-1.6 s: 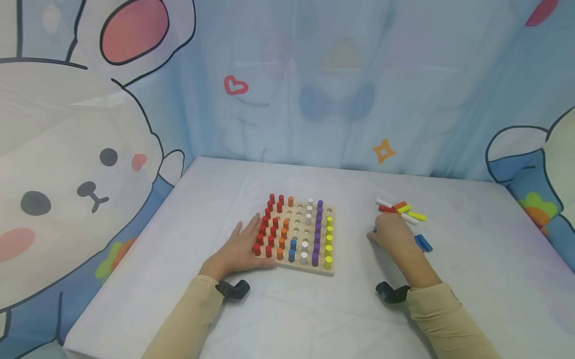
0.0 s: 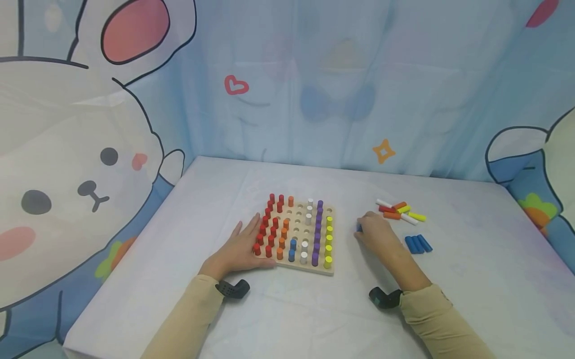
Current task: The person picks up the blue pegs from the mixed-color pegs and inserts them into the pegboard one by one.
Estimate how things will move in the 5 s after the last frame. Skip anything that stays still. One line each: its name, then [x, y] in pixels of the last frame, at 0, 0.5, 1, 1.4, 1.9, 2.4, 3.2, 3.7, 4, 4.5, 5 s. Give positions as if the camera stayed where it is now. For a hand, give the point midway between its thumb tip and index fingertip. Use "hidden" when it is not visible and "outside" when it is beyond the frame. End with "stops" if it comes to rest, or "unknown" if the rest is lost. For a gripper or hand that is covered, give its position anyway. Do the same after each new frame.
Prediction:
blue peg: [359, 227] [357, 228] [353, 229] [348, 231] [342, 234] [339, 232] [341, 220] [335, 218] [331, 218] [322, 216] [313, 221]
right hand: [371, 229] [367, 227] [361, 232] [358, 232] [354, 231] [353, 227] [355, 216] [351, 213] [346, 213] [339, 215] [328, 218]

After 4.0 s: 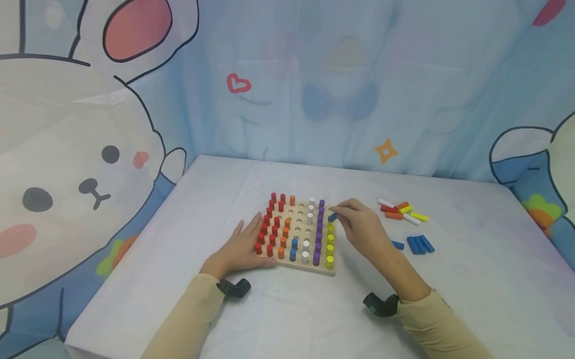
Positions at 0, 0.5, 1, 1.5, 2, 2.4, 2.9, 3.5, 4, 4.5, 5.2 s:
blue peg: [332, 217] [323, 216] [314, 220] [302, 221] [298, 227] [297, 233] stops
right hand: [348, 213] [340, 214] [330, 218] [316, 217] [314, 225] [311, 229] [310, 231] [310, 233] [309, 233] [308, 232] [320, 222]

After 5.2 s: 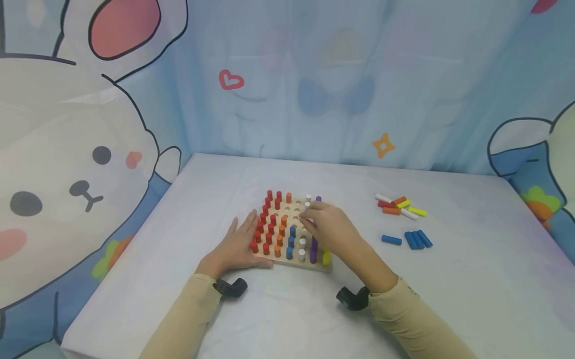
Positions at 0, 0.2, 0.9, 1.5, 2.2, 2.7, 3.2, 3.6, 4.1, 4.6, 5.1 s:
blue peg: [392, 239] [392, 239] [392, 239] [392, 239] hidden hidden [382, 231] [375, 228] [363, 225] [354, 224] [350, 224]
right hand: [316, 220] [327, 215] [379, 205] [403, 232] [401, 237] [400, 236] [396, 235] [388, 231] [374, 226] [365, 226] [361, 225]

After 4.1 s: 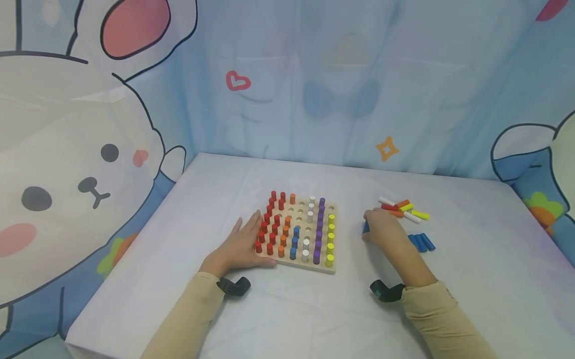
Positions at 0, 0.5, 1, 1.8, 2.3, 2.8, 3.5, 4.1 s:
blue peg: [366, 227] [357, 226] [353, 226] [348, 225] [345, 223] [341, 228] [343, 223] [342, 210]
right hand: [377, 229] [368, 228] [364, 227] [358, 226] [355, 225] [353, 224] [356, 218] [357, 209]

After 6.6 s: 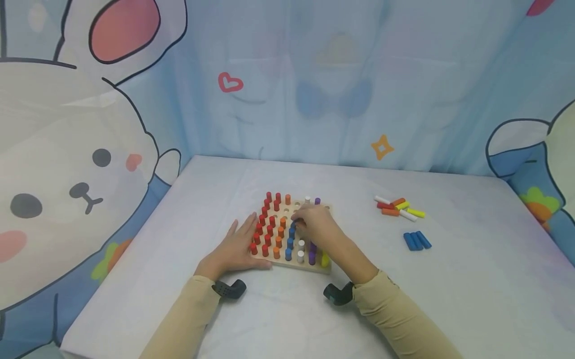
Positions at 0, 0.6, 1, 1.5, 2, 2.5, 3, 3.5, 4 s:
right hand: [309, 221] [307, 223] [308, 223] [307, 222] [307, 222] [318, 211] [379, 208] [428, 234] [432, 238]

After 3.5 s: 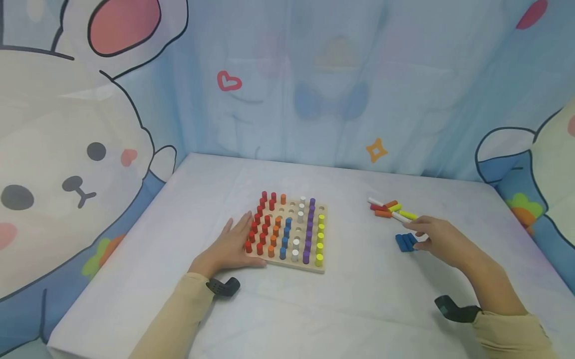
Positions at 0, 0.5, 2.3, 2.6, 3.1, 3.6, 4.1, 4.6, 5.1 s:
blue peg: [413, 239] [414, 240] [416, 239] [417, 240] [421, 242] [415, 247] [401, 246] [382, 242] [365, 234]
right hand: [419, 235] [423, 239] [424, 241] [425, 243] [426, 248] [419, 252] [406, 250] [390, 244] [376, 234]

